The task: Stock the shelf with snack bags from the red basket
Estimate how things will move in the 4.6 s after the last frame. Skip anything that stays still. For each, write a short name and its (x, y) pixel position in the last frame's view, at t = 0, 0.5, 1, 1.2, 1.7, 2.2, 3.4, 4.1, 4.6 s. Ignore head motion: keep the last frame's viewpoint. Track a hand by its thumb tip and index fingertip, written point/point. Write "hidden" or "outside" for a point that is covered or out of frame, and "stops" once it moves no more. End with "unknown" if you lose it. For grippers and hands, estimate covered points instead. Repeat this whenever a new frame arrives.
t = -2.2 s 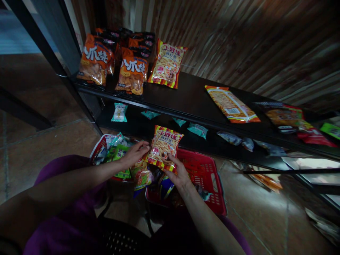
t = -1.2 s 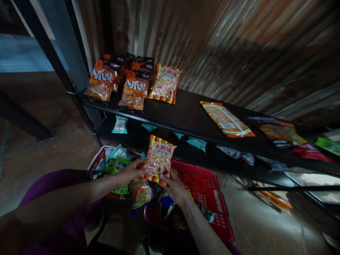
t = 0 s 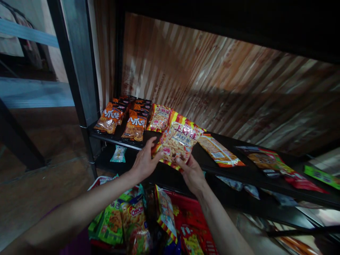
yellow and red striped Oishi prawn cracker bag: (179, 141) (168, 123) (163, 123) (163, 123) (162, 123) stops
yellow and red striped Oishi prawn cracker bag: (166, 213) (166, 213) (166, 213) (166, 213) (166, 213) (166, 213) (166, 213) (166, 212) (163, 206)
left hand: (161, 154)/(156, 139) (162, 146)/(161, 130) (162, 147)/(160, 134) (162, 147)/(160, 134) (161, 148)/(160, 134) (161, 148)/(161, 134) (160, 149)/(161, 136) (156, 191)/(163, 187) (140, 206)/(147, 205)
right hand: (177, 158)/(178, 149) (167, 134)/(170, 130) (163, 134)/(166, 130) (162, 134)/(166, 131) (163, 133)/(166, 126) (163, 135)/(165, 129) (163, 136)/(167, 129) (165, 216)/(166, 195) (172, 220)/(169, 199)

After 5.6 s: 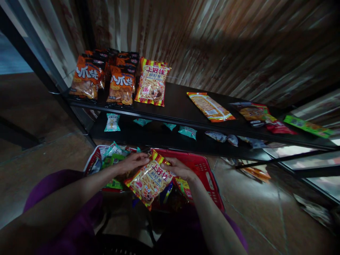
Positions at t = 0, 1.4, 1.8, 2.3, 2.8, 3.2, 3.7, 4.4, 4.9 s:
yellow and red striped Oishi prawn cracker bag: (150, 179) (142, 158) (143, 158) (147, 153) (152, 165) (153, 165) (152, 165) (146, 149) (143, 150)
left hand: (150, 161)/(151, 161) (131, 137)/(129, 142) (130, 136)/(129, 141) (144, 159)/(145, 152) (148, 173)/(148, 163) (148, 173)/(149, 164) (147, 170)/(148, 162) (139, 147)/(142, 148) (139, 151)/(141, 150)
right hand: (161, 166)/(157, 164) (150, 168)/(149, 162) (150, 168)/(150, 161) (154, 162)/(152, 158) (168, 149)/(168, 151) (169, 148)/(170, 151) (170, 147)/(167, 151) (156, 160)/(155, 153) (148, 164)/(150, 166)

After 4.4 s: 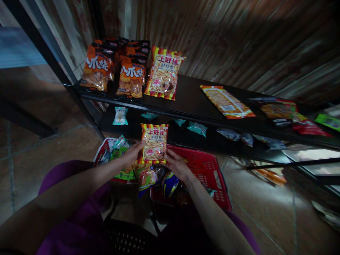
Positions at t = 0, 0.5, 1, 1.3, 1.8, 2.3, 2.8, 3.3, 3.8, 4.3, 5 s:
yellow and red striped Oishi prawn cracker bag: (154, 144) (152, 145) (156, 150) (154, 147) (149, 147) (150, 149) (146, 159) (147, 157) (148, 151) (154, 143) (149, 145)
left hand: (147, 141)/(150, 143) (147, 146)/(149, 144) (148, 147)/(150, 147) (147, 145)/(152, 146) (138, 132)/(140, 133) (138, 135)/(140, 135) (142, 135)/(143, 133) (139, 129)/(139, 133) (136, 128)/(136, 131) (137, 129)/(139, 130) (134, 133)/(132, 129)
right hand: (164, 156)/(163, 149) (156, 158)/(158, 161) (157, 159)/(161, 162) (156, 161)/(157, 164) (153, 169)/(155, 170) (156, 172)/(154, 169) (158, 177)/(159, 179) (160, 173)/(158, 171) (161, 161)/(164, 164) (168, 159)/(168, 160) (157, 168)/(154, 164)

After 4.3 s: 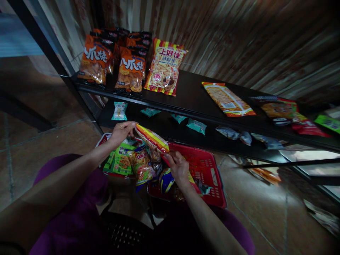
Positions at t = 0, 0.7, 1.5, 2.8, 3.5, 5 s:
yellow and red striped Oishi prawn cracker bag: (152, 139) (148, 141) (148, 143) (150, 157) (154, 157) (152, 140)
left hand: (136, 124)/(138, 125) (133, 128)/(131, 124) (137, 129)/(135, 127) (145, 138)/(143, 138) (149, 143)/(151, 146) (148, 141)/(148, 138)
right hand: (166, 155)/(166, 156) (155, 164)/(152, 160) (164, 156)/(164, 154) (166, 148)/(165, 149) (171, 145)/(170, 146) (161, 154)/(163, 155)

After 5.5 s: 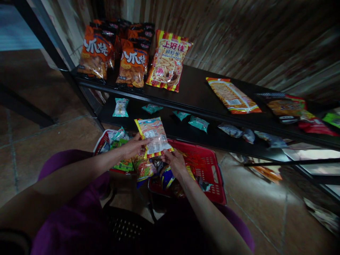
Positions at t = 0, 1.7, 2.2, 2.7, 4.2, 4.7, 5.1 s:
yellow and red striped Oishi prawn cracker bag: (154, 137) (162, 143) (166, 143) (166, 143) (164, 147) (169, 142) (183, 92)
left hand: (152, 140)/(151, 133) (154, 165)/(164, 148) (153, 171)/(166, 166) (153, 146)/(154, 148) unknown
right hand: (164, 150)/(165, 151) (170, 145)/(159, 141) (169, 147)/(163, 145) (171, 144)/(164, 141) (171, 150)/(167, 144) (172, 149)/(173, 141) (187, 99)/(189, 92)

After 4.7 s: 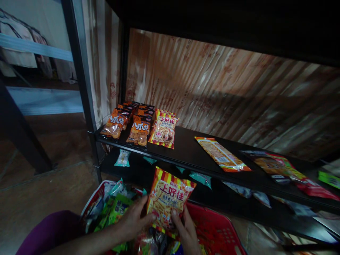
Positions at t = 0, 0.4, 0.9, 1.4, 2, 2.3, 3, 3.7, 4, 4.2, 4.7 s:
yellow and red striped Oishi prawn cracker bag: (168, 202) (175, 155) (170, 131) (168, 132) (167, 132) (167, 132) (168, 133) (168, 132) stops
left hand: (155, 219)/(158, 202) (160, 167)/(157, 146) (160, 142)/(158, 127) (160, 143)/(157, 130) (161, 146)/(163, 133) (164, 147)/(164, 133) (164, 147)/(164, 132) (166, 146)/(163, 130) (166, 145)/(163, 130) (165, 147)/(166, 133) (165, 146)/(166, 134)
right hand: (171, 213)/(173, 201) (178, 161)/(180, 154) (172, 136)/(174, 130) (171, 139)/(173, 132) (168, 140)/(174, 131) (168, 138)/(175, 130) (171, 136)/(173, 130) (170, 135)/(172, 130) (169, 135)/(173, 129) (169, 138)/(177, 128) (168, 137)/(180, 127)

